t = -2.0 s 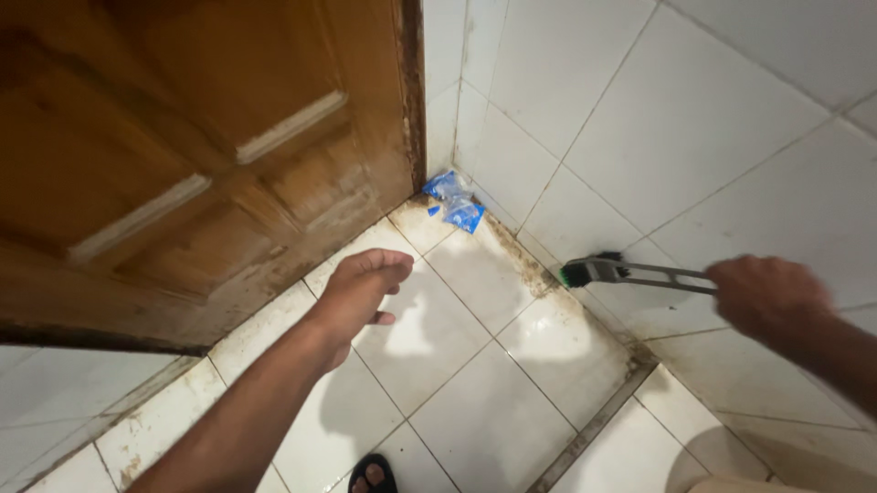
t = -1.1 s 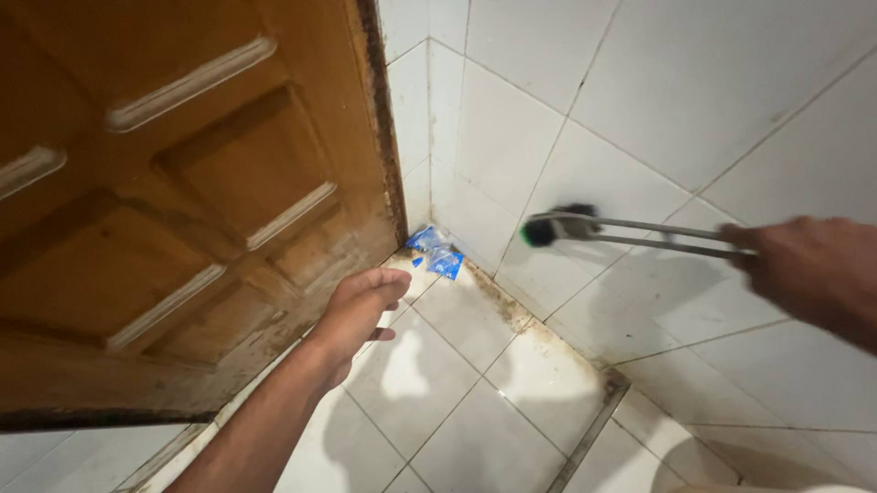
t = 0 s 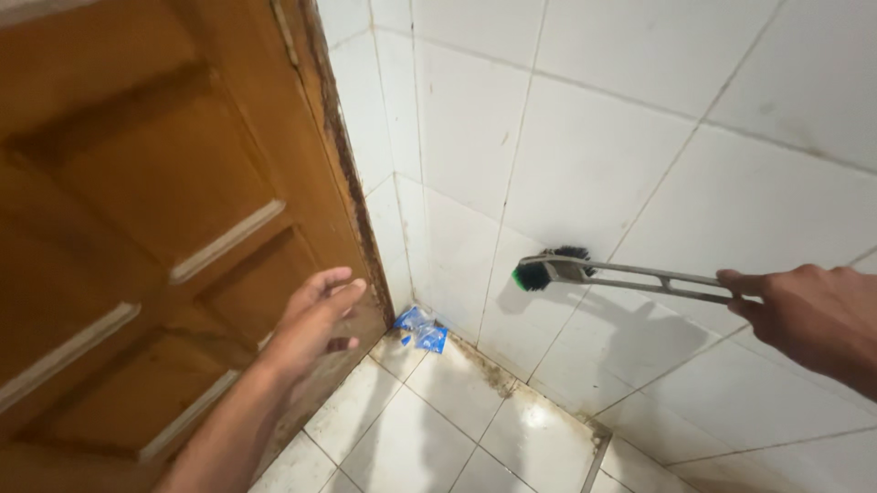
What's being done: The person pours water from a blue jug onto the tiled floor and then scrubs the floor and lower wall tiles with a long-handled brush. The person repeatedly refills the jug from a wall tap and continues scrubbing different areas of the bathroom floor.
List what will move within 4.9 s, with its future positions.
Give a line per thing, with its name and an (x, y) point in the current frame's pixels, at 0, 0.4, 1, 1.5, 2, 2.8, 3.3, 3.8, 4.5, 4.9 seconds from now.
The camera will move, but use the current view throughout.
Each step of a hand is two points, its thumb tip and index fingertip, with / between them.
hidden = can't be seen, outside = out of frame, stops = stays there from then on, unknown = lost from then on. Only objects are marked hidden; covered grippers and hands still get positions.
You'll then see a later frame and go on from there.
long-handled grey scrub brush: (630, 277) (621, 249) (629, 237) (695, 222) (721, 272) (739, 309) (699, 311) (707, 310) (709, 372) (689, 394)
left hand: (361, 281)/(350, 274) (340, 264)/(331, 258) (343, 277)/(338, 265) (341, 262)/(338, 250) (350, 239)/(345, 231) (380, 266)/(366, 257) (398, 271)/(385, 261) (398, 317)/(386, 303) (377, 369)/(377, 360) (354, 376)/(370, 374)
right hand: (735, 306)/(729, 279) (726, 281)/(709, 253) (735, 269)/(720, 244) (824, 250)/(799, 219) (843, 301)/(821, 273) (852, 332)/(828, 310) (799, 330)/(784, 313) (839, 347)/(801, 314) (853, 429)/(797, 386) (818, 458)/(762, 412)

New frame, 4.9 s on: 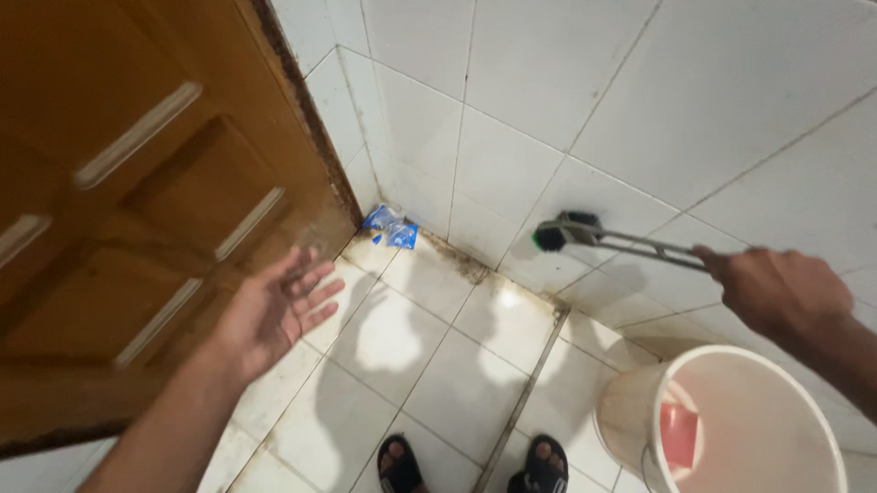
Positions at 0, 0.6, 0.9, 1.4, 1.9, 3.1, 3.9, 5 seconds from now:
long-handled grey scrub brush: (634, 245) (702, 272) (652, 273) (695, 308) (703, 318) (685, 330) (631, 289) (601, 291)
left hand: (293, 251)/(316, 255) (328, 303)/(334, 309) (347, 285)/(353, 288) (349, 274)/(355, 274) (370, 283)/(375, 283) (358, 286)/(362, 286) (368, 272)/(374, 273) (395, 258)/(400, 260)
right hand: (744, 281)/(700, 251) (768, 309)/(734, 285) (738, 293)/(706, 269) (760, 335)/(737, 313) (755, 323)/(749, 323) (706, 340)/(706, 336) (665, 283)/(670, 281) (634, 297)/(633, 294)

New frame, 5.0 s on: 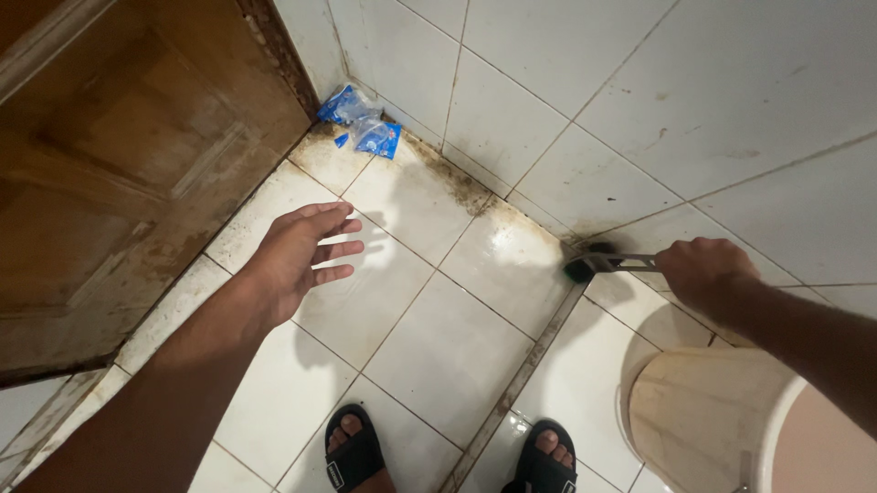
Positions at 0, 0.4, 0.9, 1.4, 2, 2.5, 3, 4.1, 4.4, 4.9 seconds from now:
long-handled grey scrub brush: (630, 262) (574, 221) (558, 202) (590, 199) (675, 231) (666, 227) (602, 265) outside outside outside
left hand: (339, 209)/(351, 212) (337, 211)/(347, 214) (321, 218)/(333, 220) (325, 216)/(339, 217) (354, 196)/(365, 200) (403, 219)/(408, 221) (420, 204)/(421, 204) outside outside outside
right hand: (676, 272)/(673, 268) (622, 215)/(626, 219) (616, 200)/(608, 201) (676, 222)/(653, 189) (797, 264)/(755, 233) (764, 261)/(725, 239) (625, 330)/(638, 302) outside outside outside

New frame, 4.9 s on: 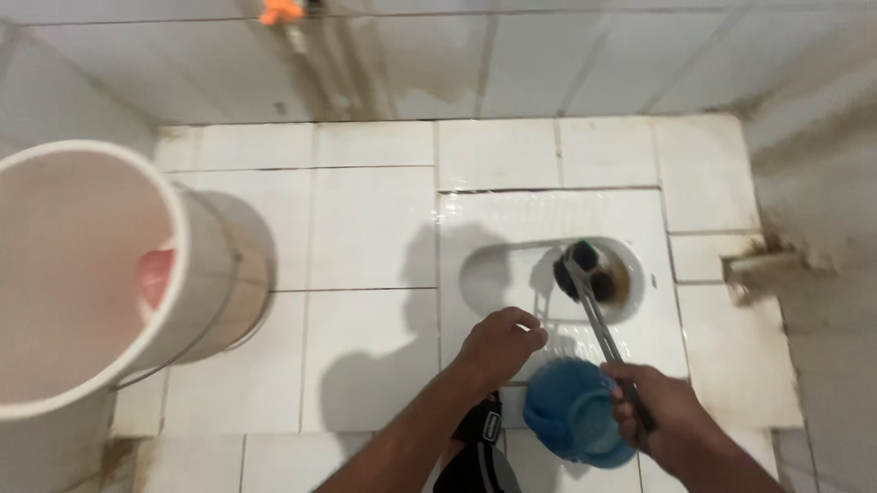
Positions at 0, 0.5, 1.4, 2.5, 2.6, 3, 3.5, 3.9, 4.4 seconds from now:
long-handled grey scrub brush: (599, 329) (618, 290) (618, 293) (588, 300) (583, 306) (585, 303) (580, 326) (585, 329) (558, 305)
blue plastic jug with spout: (575, 414) (554, 372) (482, 250) (450, 243) (450, 238) (455, 231) (458, 222) (501, 234) (405, 190)
left hand: (542, 335)/(533, 328) (576, 379)/(553, 336) (507, 228)/(492, 205) (544, 244)/(529, 232) (544, 240)/(532, 228) (549, 232)/(541, 225) (550, 227)/(540, 214) (503, 222)/(504, 195) (383, 185)/(387, 157)
right hand: (619, 368)/(614, 376) (631, 324)/(632, 337) (636, 315)/(636, 328) (613, 320)/(602, 331) (599, 324)/(594, 345) (607, 348)/(613, 342) (609, 336)/(599, 347) (583, 369)/(591, 384) (557, 302)/(550, 306)

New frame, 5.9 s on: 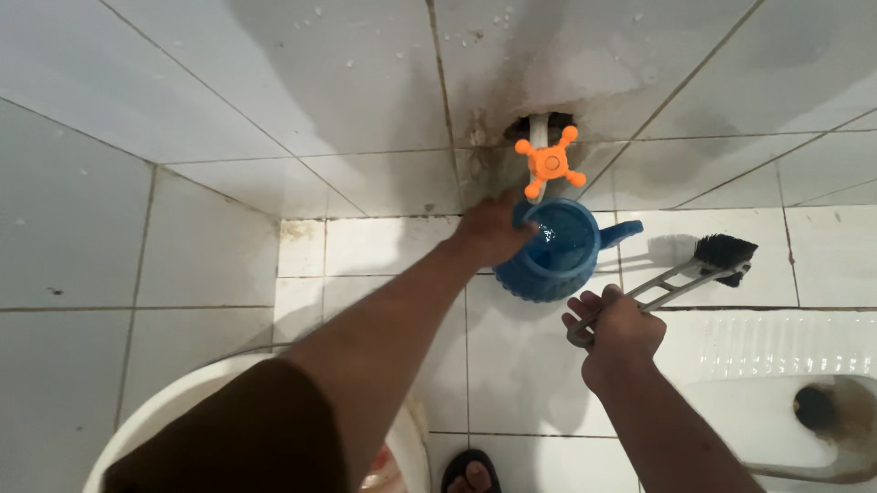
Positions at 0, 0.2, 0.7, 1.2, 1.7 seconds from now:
long-handled grey scrub brush: (662, 289) (688, 303) (712, 323) (715, 333) (747, 372)
blue plastic jug with spout: (551, 249) (595, 286) stops
orange cross-shaped tap handle: (550, 163) (550, 163) (614, 194) (632, 204) (632, 204)
left hand: (535, 226)/(512, 182) (547, 207)/(546, 143) (612, 195)/(583, 205) (570, 234)/(562, 206) (531, 344)/(528, 317)
right hand: (612, 300)/(603, 296) (633, 312)/(625, 313) (649, 331)/(638, 329) (651, 342)/(640, 342) (677, 377)/(663, 373)

